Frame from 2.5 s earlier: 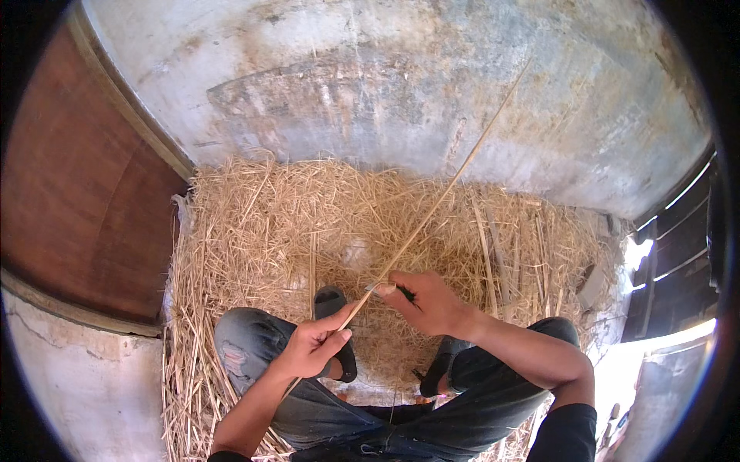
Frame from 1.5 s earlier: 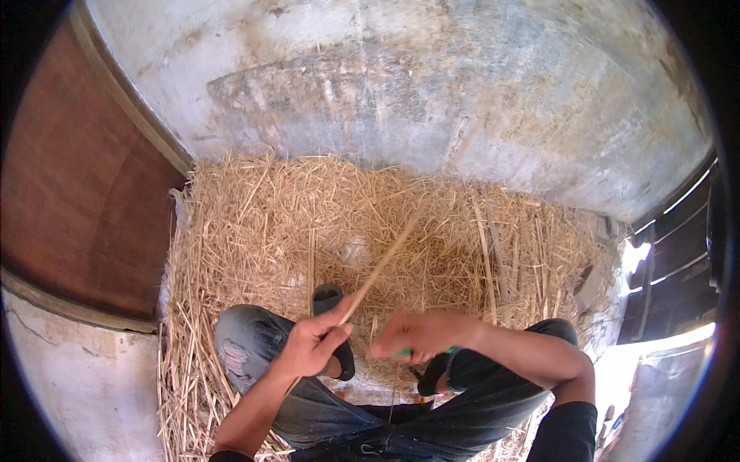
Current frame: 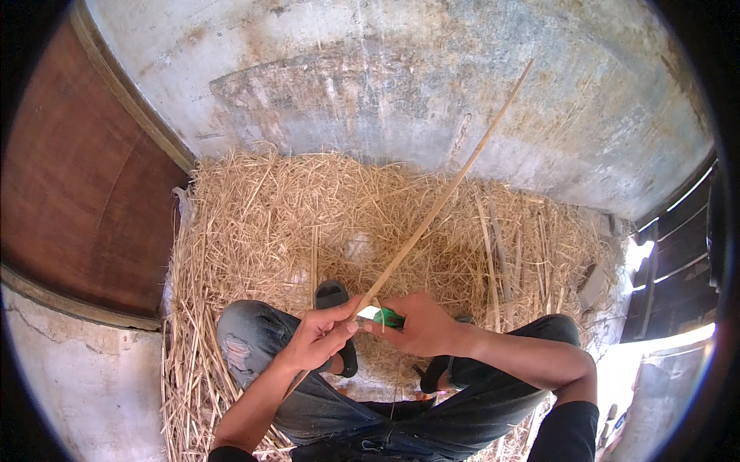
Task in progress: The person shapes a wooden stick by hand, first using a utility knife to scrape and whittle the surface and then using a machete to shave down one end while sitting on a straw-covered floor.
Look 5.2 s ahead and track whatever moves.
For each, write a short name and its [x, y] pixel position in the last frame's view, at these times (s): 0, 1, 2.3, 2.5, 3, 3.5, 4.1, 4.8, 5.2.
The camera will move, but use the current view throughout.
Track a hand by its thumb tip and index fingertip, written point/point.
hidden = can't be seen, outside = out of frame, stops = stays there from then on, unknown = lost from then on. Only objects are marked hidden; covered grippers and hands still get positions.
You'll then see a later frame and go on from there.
long thin wooden stick: [414, 239] [432, 246] [415, 232] [411, 230] [409, 230] [412, 229] [414, 227] [416, 224] [423, 229]
green utility knife: [388, 318] [394, 367] [456, 224] [424, 252] [444, 223] [441, 219] [429, 281] [423, 256] [419, 258]
left hand: [356, 328]/[363, 297] [358, 338]/[372, 303] [353, 331]/[376, 325] [352, 331]/[371, 328] [351, 333]/[370, 329] [352, 334]/[369, 327] [351, 334]/[368, 328] [352, 330]/[366, 320] [355, 332]/[369, 318]
right hand: [370, 332]/[374, 314] [394, 384]/[404, 374] [443, 221]/[447, 231] [411, 251]/[417, 254] [432, 219]/[439, 231] [419, 229]/[429, 241] [405, 267]/[408, 275] [398, 264]/[409, 258] [404, 264]/[416, 265]

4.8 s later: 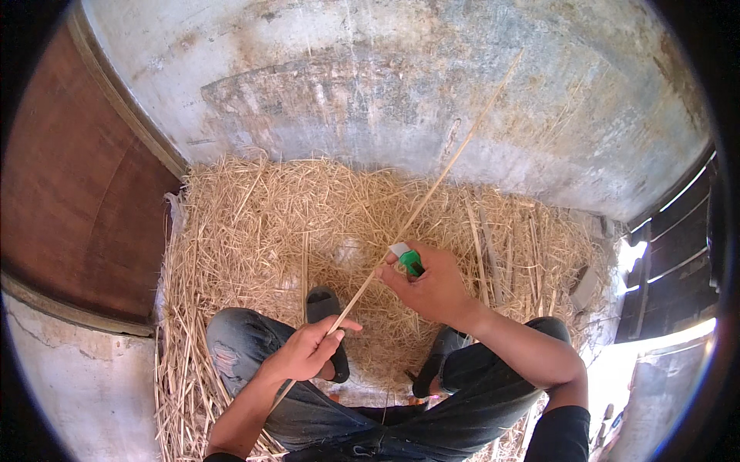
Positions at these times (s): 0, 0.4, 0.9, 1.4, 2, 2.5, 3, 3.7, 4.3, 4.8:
long thin wooden stick: [404, 231] [411, 235] [415, 239] [405, 242] [463, 246] [460, 293] [466, 288] [471, 285] [471, 286] [475, 268]
green utility knife: [410, 262] [406, 265] [407, 272] [425, 246] [548, 251] [558, 341] [510, 310] [487, 290] [499, 305] [513, 267]
left hand: [341, 336]/[355, 326] [344, 338]/[358, 324] [346, 334]/[362, 319] [342, 353]/[351, 322] [311, 407]/[319, 390] [333, 412]/[339, 401] [314, 406]/[318, 395] [318, 407]/[320, 394] [320, 406]/[322, 392] [321, 392]/[322, 376]
right hand: [385, 270]/[396, 265] [391, 271]/[404, 272] [391, 282]/[401, 282] [399, 258]/[408, 264] [506, 232]/[505, 236] [556, 340]/[543, 324] [513, 309]/[501, 328] [497, 284]/[490, 307] [503, 286]/[501, 317] [516, 266]/[508, 292]

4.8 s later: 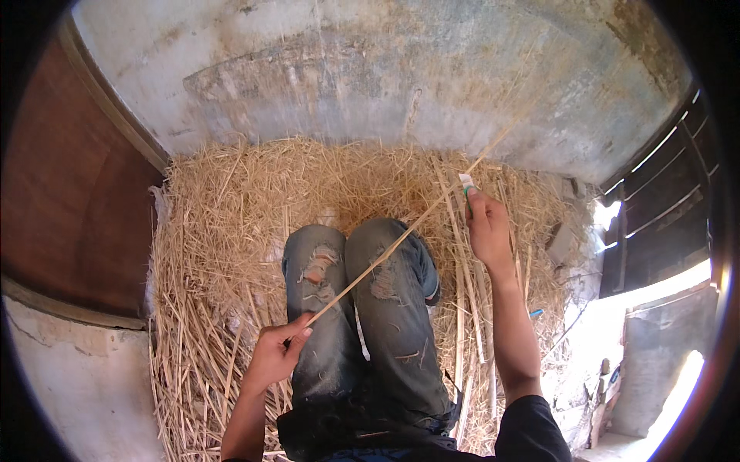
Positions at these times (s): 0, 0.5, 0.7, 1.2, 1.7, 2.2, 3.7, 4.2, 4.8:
green utility knife: [471, 194] [456, 220] [463, 217] [452, 234] [436, 238] [451, 227] [424, 250] [420, 236] [504, 195]
left hand: [308, 334]/[308, 319] [309, 331]/[311, 315] [312, 330]/[314, 316] [309, 331]/[312, 317] [311, 332]/[311, 318] [314, 328]/[314, 313] [318, 327]/[318, 312] stops
right hand: [472, 191]/[471, 218] [456, 207]/[458, 232] [464, 201]/[464, 228] [451, 216]/[451, 247] [436, 223]/[436, 252] [451, 220]/[450, 248] [421, 228]/[426, 260] [403, 246]/[411, 250] [495, 195]/[495, 209]

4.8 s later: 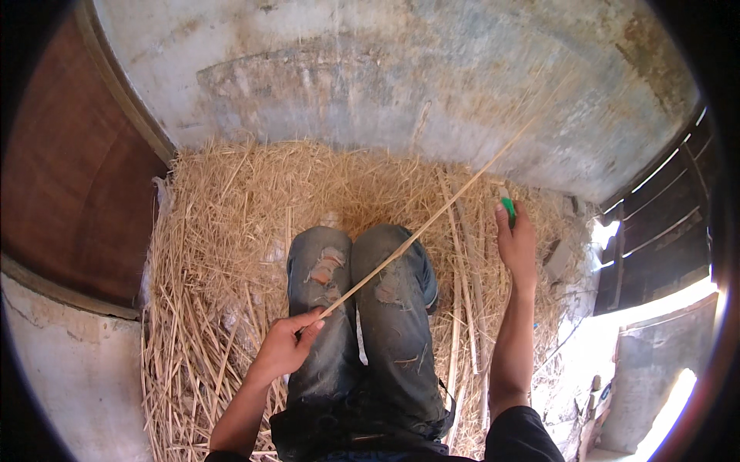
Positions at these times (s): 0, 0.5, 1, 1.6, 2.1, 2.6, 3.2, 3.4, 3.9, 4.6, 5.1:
green utility knife: [509, 209] [446, 221] [415, 248] [452, 206] [459, 228] [455, 218] [476, 207] [471, 197] [454, 218] [464, 211] [488, 194]
right hand: [501, 209]/[500, 222] [448, 213]/[444, 229] [417, 241]/[417, 262] [451, 202]/[449, 222] [460, 206]/[460, 239] [439, 223]/[432, 228] [482, 197]/[473, 226] [473, 193]/[470, 220] [460, 200]/[459, 231] [471, 200]/[470, 226] [480, 196]/[477, 219]

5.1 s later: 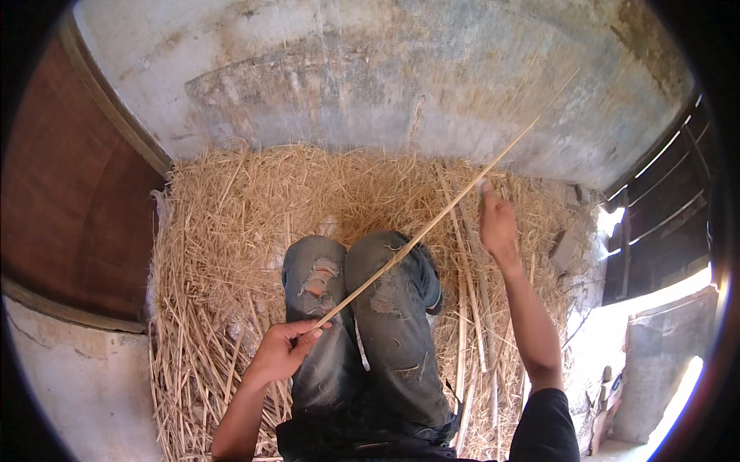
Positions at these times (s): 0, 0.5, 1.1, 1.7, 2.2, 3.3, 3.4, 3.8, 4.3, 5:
long thin wooden stick: [452, 204] [451, 203] [442, 204] [443, 203] [443, 204] [444, 201] [444, 201] [455, 203] [455, 199] [436, 200]
green utility knife: [486, 191] [484, 186] [449, 209] [452, 203] [465, 191] [460, 220] [448, 223] [442, 259] [515, 220] [422, 245]
right hand: [477, 193]/[475, 217] [486, 180]/[490, 208] [453, 199]/[454, 218] [460, 190]/[465, 215] [461, 194]/[457, 217] [437, 218]/[446, 213] [437, 223]/[442, 219] [425, 286]/[429, 279] [513, 208]/[505, 202] [415, 253]/[431, 251]

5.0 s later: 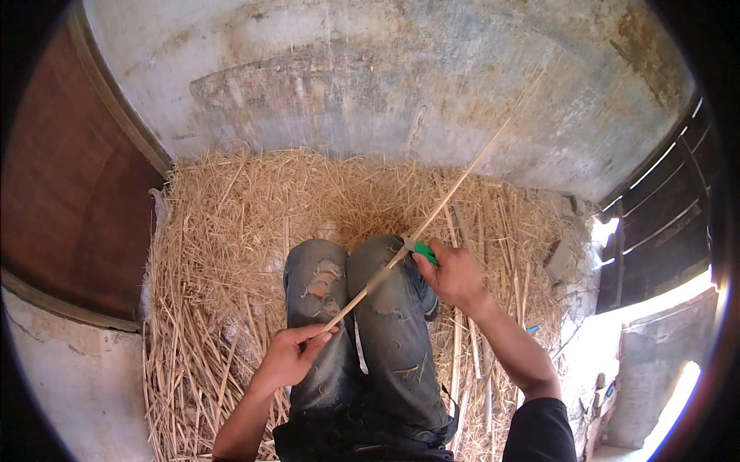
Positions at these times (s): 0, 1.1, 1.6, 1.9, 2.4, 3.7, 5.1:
long thin wooden stick: [439, 208] [441, 207] [456, 204] [447, 209] [456, 207] [445, 208] [445, 209]
green utility knife: [424, 252] [415, 268] [542, 183] [469, 232] [487, 214] [439, 243] [530, 185]
left hand: [326, 338]/[333, 331] [322, 345]/[330, 335] [305, 360]/[313, 350] [308, 357]/[317, 349] [302, 364]/[310, 353] [298, 364]/[305, 360] [293, 360]/[298, 361]
right hand: [417, 259]/[433, 257] [407, 274]/[425, 273] [528, 180]/[528, 189] [463, 236]/[474, 240] [471, 219]/[479, 236] [439, 235]/[450, 243] [531, 176]/[522, 202]

